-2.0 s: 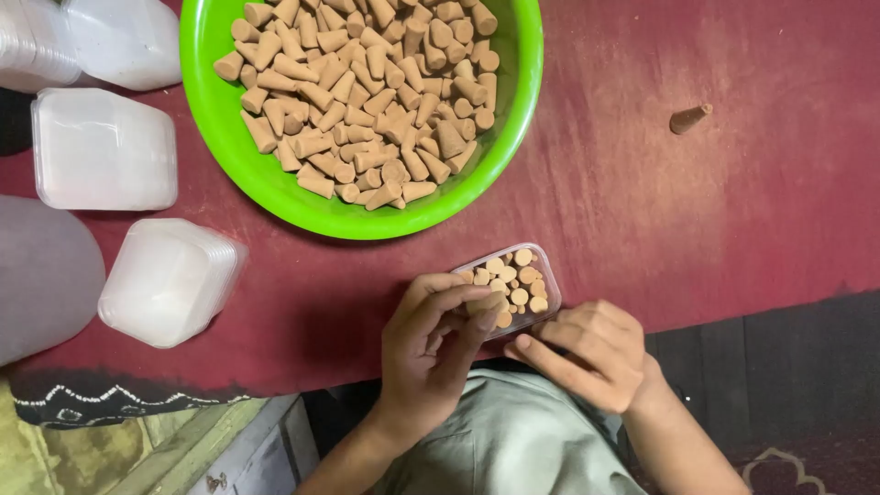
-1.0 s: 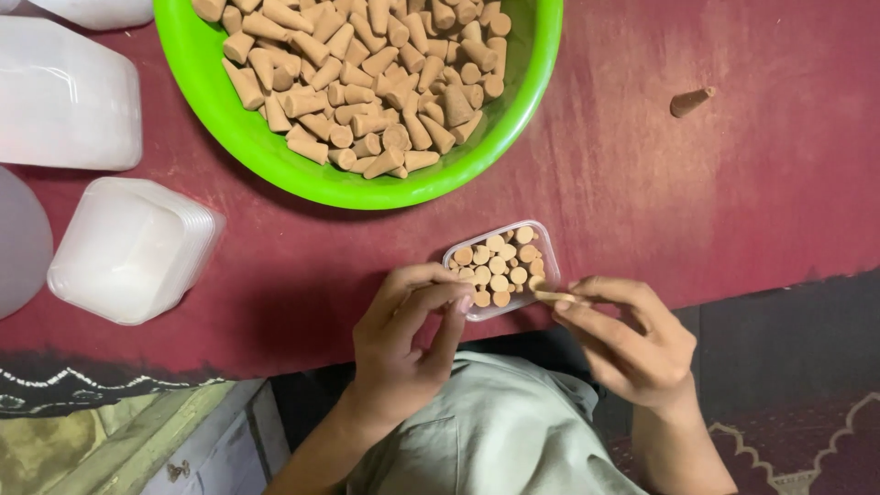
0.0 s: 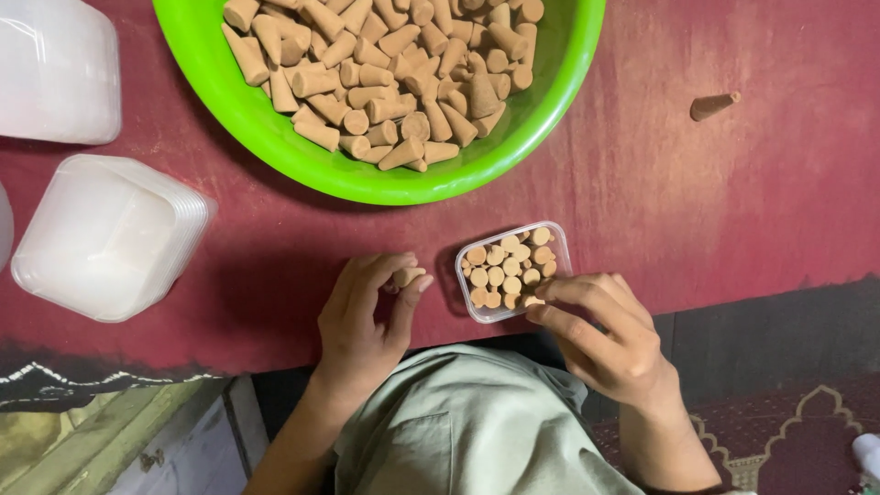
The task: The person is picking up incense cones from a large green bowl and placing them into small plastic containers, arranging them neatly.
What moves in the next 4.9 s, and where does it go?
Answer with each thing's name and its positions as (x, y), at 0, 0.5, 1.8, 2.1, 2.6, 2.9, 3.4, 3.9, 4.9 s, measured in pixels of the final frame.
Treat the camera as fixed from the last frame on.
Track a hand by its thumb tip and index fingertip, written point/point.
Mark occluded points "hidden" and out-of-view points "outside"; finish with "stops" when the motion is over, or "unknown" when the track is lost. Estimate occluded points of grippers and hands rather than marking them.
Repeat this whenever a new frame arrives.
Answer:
small clear plastic container of incense cones: (513, 271) (513, 271) (506, 274) (509, 276) (519, 278) (521, 280) (529, 269) (540, 259) (540, 259)
tan incense cone: (533, 302) (534, 296) (551, 298) (557, 298) (570, 301) (573, 302) (578, 280) (580, 261) (582, 265)
tan incense cone: (408, 276) (404, 268) (417, 281) (421, 278) (415, 265) (422, 263) (409, 252) (427, 253) (542, 293)
left hand: (429, 275)/(414, 250) (423, 265)/(411, 242) (437, 288)/(422, 279) (433, 283)/(428, 269) (430, 264)/(409, 256) (425, 268)/(418, 247) (409, 266)/(403, 232) (431, 264)/(426, 243) (513, 302)/(523, 297)
right hand: (544, 300)/(531, 318) (536, 302)/(544, 308) (535, 315)/(569, 277) (543, 320)/(566, 279) (575, 314)/(576, 299) (572, 315)/(584, 298) (571, 293)/(590, 285) (597, 275)/(595, 268) (577, 314)/(592, 292)

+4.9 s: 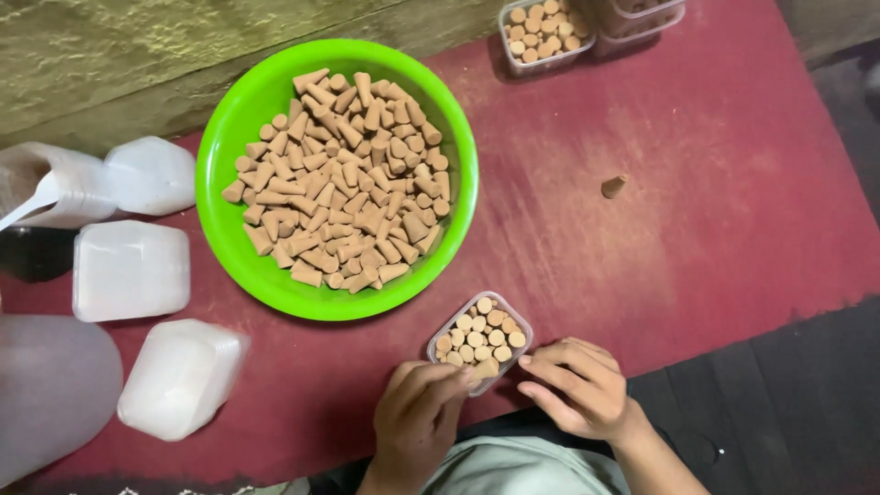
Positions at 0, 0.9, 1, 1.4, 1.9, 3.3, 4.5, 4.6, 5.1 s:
small clear plastic container of incense cones: (480, 341) (483, 344) (483, 344) (483, 345) (484, 344) (477, 353) stops
tan incense cone: (484, 370) (528, 364) (527, 362) (528, 354) (526, 357) (525, 361) (479, 351) (478, 345) (496, 330)
left hand: (461, 382)/(468, 376) (466, 379)/(459, 369) (460, 376)/(458, 368) (459, 376)/(455, 367) (461, 374)/(452, 367) (473, 393)/(445, 351) (500, 409)/(452, 353) (499, 408)/(451, 353) (520, 412)/(462, 333)
right hand: (518, 384)/(525, 363) (528, 379)/(547, 362) (527, 378)/(546, 363) (529, 365)/(545, 354) (528, 368)/(542, 354) (530, 369)/(542, 358) (497, 363)/(493, 347) (498, 360)/(490, 344) (507, 343)/(505, 331)

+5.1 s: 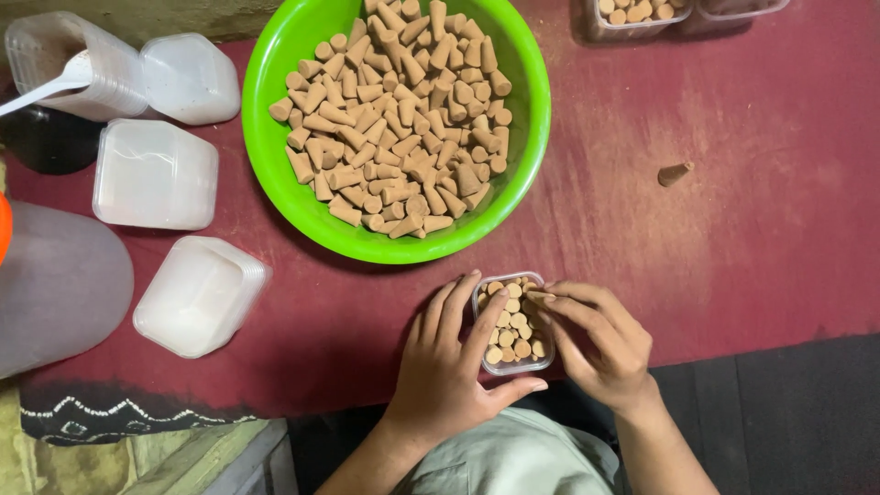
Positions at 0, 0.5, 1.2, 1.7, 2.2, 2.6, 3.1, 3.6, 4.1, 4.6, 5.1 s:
small clear plastic container of incense cones: (513, 323) (515, 330) (520, 332) (506, 333) (503, 330) (507, 327) (502, 326) (485, 295) (489, 299) (492, 309) (493, 311)
tan incense cone: (539, 297) (576, 290) (656, 332) (514, 298) (511, 297) (507, 298) (506, 308) (568, 306) (547, 313) (550, 313) (522, 319)
left hand: (548, 383)/(506, 294) (533, 372)/(507, 296) (527, 372)/(506, 294) (528, 367)/(499, 296) (528, 362)/(496, 289) (525, 352)/(496, 284) (518, 357)/(491, 289) (420, 318)/(418, 296) (503, 346)/(468, 270) (491, 351)/(457, 312) (490, 346)/(458, 313)
right hand: (547, 313)/(550, 299) (580, 303)/(590, 296) (656, 341)/(687, 336) (534, 312)/(530, 293) (530, 308)/(527, 293) (520, 307)/(520, 295) (518, 320)/(524, 300) (575, 314)/(583, 306) (556, 319)/(551, 307) (553, 317)/(564, 306) (517, 335)/(528, 318)

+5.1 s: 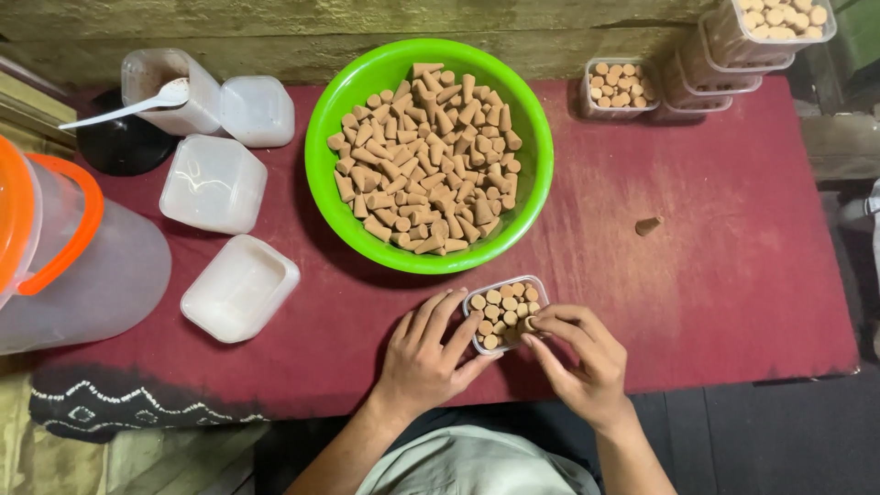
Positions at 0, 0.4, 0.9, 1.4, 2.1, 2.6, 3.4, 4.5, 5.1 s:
small clear plastic container of incense cones: (506, 315) (506, 309) (502, 311) (509, 306) (516, 316) (505, 324) (494, 324) (489, 317) (481, 323)
tan incense cone: (531, 323) (488, 310) (536, 311) (579, 312) (552, 333) (525, 354) (526, 355) (525, 306) hidden
left hand: (501, 348)/(476, 316) (488, 346)/(474, 302) (478, 341)/(466, 294) (503, 344)/(477, 302) (524, 346)/(477, 304) (474, 319)/(470, 298) (471, 307)/(465, 291) (458, 309)/(453, 298) (453, 318)/(451, 305)
right hand: (525, 337)/(537, 321) (489, 320)/(485, 309) (465, 322)/(467, 308) (581, 314)/(598, 307) (556, 351)/(565, 337) (536, 366)/(535, 349) (538, 363)/(532, 346) (535, 317)/(535, 302) (490, 292)/(475, 292)

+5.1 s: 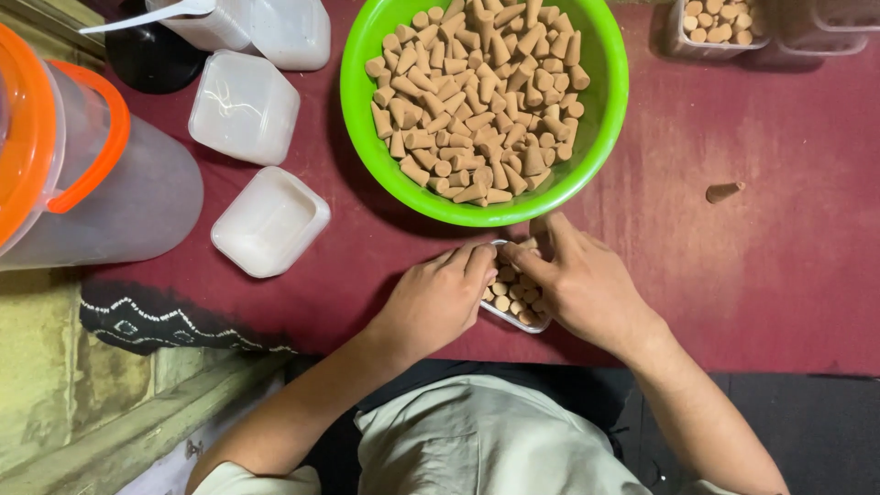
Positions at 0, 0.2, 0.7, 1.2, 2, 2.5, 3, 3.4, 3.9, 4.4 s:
small clear plastic container of incense cones: (514, 285) (513, 293) (515, 321) (513, 320) (513, 324) stops
left hand: (485, 276)/(483, 262) (477, 284)/(491, 262) (495, 293)/(510, 279) (537, 373)/(503, 281) (505, 348)/(492, 294) (495, 347)/(485, 292) (488, 342)/(481, 294) (499, 352)/(479, 293) (501, 356)/(476, 297) (498, 361)/(475, 297)
right hand: (529, 254)/(513, 251) (540, 261)/(514, 253) (562, 284)/(538, 293) (547, 307)/(524, 276) (520, 297)/(500, 293) (516, 288)/(498, 284) (498, 300)/(498, 298) (501, 310)/(503, 298) (497, 311)/(502, 293) (497, 305)/(496, 297)

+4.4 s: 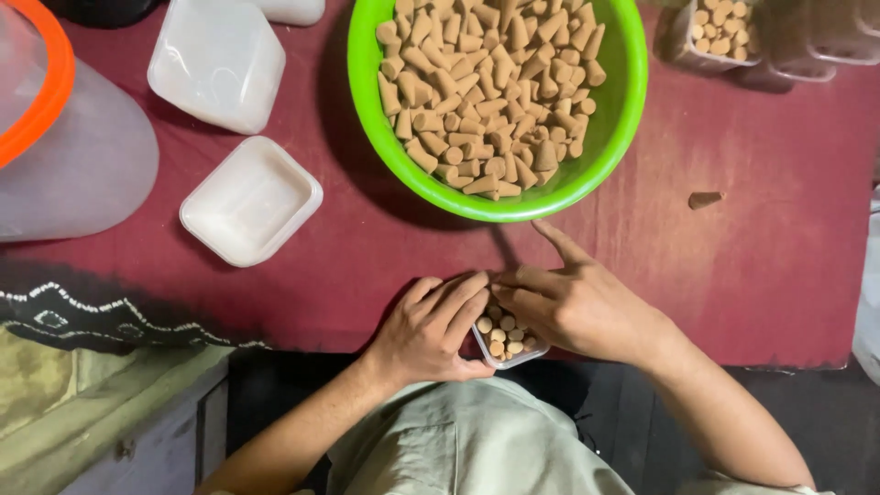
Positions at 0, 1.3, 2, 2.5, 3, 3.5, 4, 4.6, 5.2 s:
small clear plastic container of incense cones: (507, 325) (540, 289) (545, 275) (545, 275) (545, 275) (545, 275) (555, 278) (547, 274) (556, 281)
tan incense cone: hidden (675, 172) (641, 161) (622, 155) (652, 153) (658, 143) (666, 160) (686, 163) hidden
left hand: (498, 358)/(482, 294) (526, 332)/(550, 289) (472, 279)/(472, 265) (474, 280)/(470, 264) (470, 273)/(466, 255) (476, 272)/(469, 253) (577, 321)/(556, 263) (560, 319)/(566, 265) (581, 335)/(590, 285)
right hand: (510, 303)/(508, 295) (676, 178)/(691, 154) (643, 166)/(641, 152) (623, 170)/(629, 157) (660, 159)/(665, 164) (656, 190)/(701, 147) (697, 153)/(708, 130) (676, 172)/(691, 174) (709, 199)/(717, 180)

